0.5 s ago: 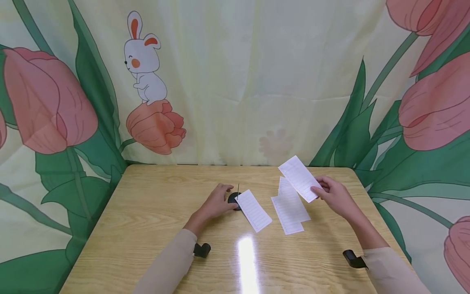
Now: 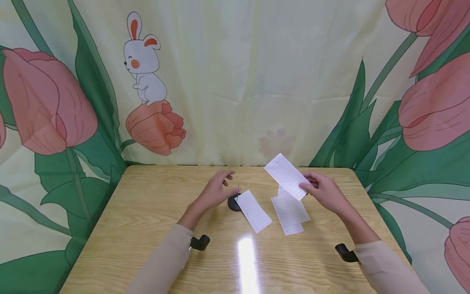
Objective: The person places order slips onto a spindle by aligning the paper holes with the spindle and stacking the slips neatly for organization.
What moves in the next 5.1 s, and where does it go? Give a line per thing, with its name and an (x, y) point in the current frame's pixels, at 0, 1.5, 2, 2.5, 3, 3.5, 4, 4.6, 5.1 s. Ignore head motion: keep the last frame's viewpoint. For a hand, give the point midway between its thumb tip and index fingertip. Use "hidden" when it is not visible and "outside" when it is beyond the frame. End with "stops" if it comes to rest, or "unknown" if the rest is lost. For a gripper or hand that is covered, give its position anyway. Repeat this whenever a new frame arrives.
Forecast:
white lined order slip: (287, 176) (262, 183) (261, 186) (261, 187) (260, 188) (259, 189) (259, 190) (257, 198) (255, 206)
left hand: (240, 181) (244, 175) (243, 179) (242, 181) (242, 181) (242, 181) (242, 183) (242, 189) (241, 193)
right hand: (303, 183) (275, 189) (273, 191) (273, 192) (272, 193) (272, 195) (272, 197) (269, 205) (266, 213)

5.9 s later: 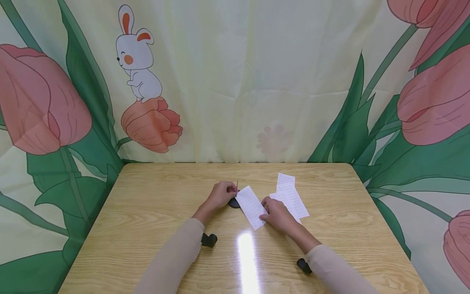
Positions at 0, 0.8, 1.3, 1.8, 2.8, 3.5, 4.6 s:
white lined order slip: (283, 200) (283, 200) (283, 200) (283, 200) (284, 211) (283, 211) (289, 203)
right hand: (263, 212) (268, 210) (288, 207) (297, 213) (299, 215) (299, 215) (306, 200)

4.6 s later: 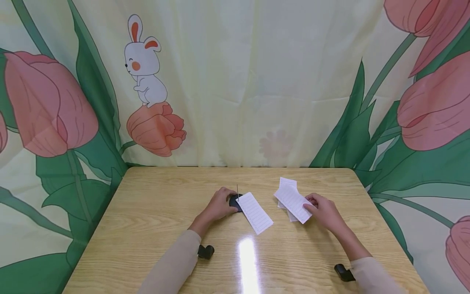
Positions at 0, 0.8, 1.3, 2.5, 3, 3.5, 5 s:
white lined order slip: (294, 203) (289, 186) (278, 180) (260, 184) (259, 187) (258, 189) (256, 196)
left hand: (240, 202) (237, 194) (238, 178) (242, 174) (241, 179) (241, 181) (240, 186)
right hand: (308, 204) (303, 187) (292, 181) (272, 186) (270, 191) (270, 192) (269, 199)

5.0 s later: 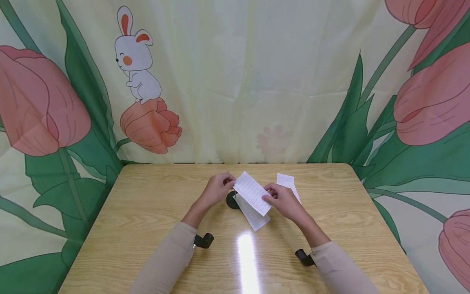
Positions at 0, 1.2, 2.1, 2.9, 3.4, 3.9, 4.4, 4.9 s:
white lined order slip: (253, 194) (250, 206) stops
white lined order slip: (295, 193) (295, 193) (295, 193) (295, 193) (295, 193) (295, 193) (293, 204) (291, 204)
left hand: (237, 184) (238, 193) (238, 196) (236, 194) (236, 197) stops
right hand: (266, 196) (261, 212) (263, 213) (272, 207) (294, 202) (301, 207) stops

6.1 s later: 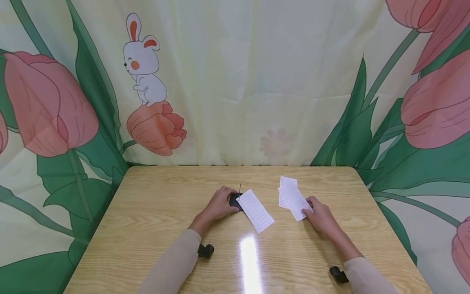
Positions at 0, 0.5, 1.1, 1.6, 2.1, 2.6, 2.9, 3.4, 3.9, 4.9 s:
white lined order slip: (295, 202) (297, 193) (296, 183) (286, 179) (274, 176) (265, 178) (263, 179) (262, 186) stops
left hand: (241, 202) (241, 202) (239, 196) (233, 183) (239, 172) (244, 171) (243, 172) (243, 178) (243, 180) (243, 182)
right hand: (307, 207) (310, 201) (310, 191) (302, 185) (291, 182) (280, 184) (277, 186) (275, 192) stops

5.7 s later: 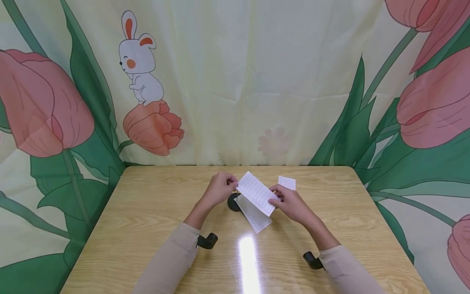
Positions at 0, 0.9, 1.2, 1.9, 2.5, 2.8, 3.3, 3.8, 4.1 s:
white lined order slip: (258, 193) (255, 203) (253, 207) (253, 211) stops
left hand: (240, 186) (241, 191) (240, 194) (240, 197) (239, 198) (240, 198) (238, 195) (240, 199) (240, 201)
right hand: (271, 199) (269, 208) (267, 212) (266, 215) (267, 215) (268, 215) (282, 206) (294, 198) (294, 202)

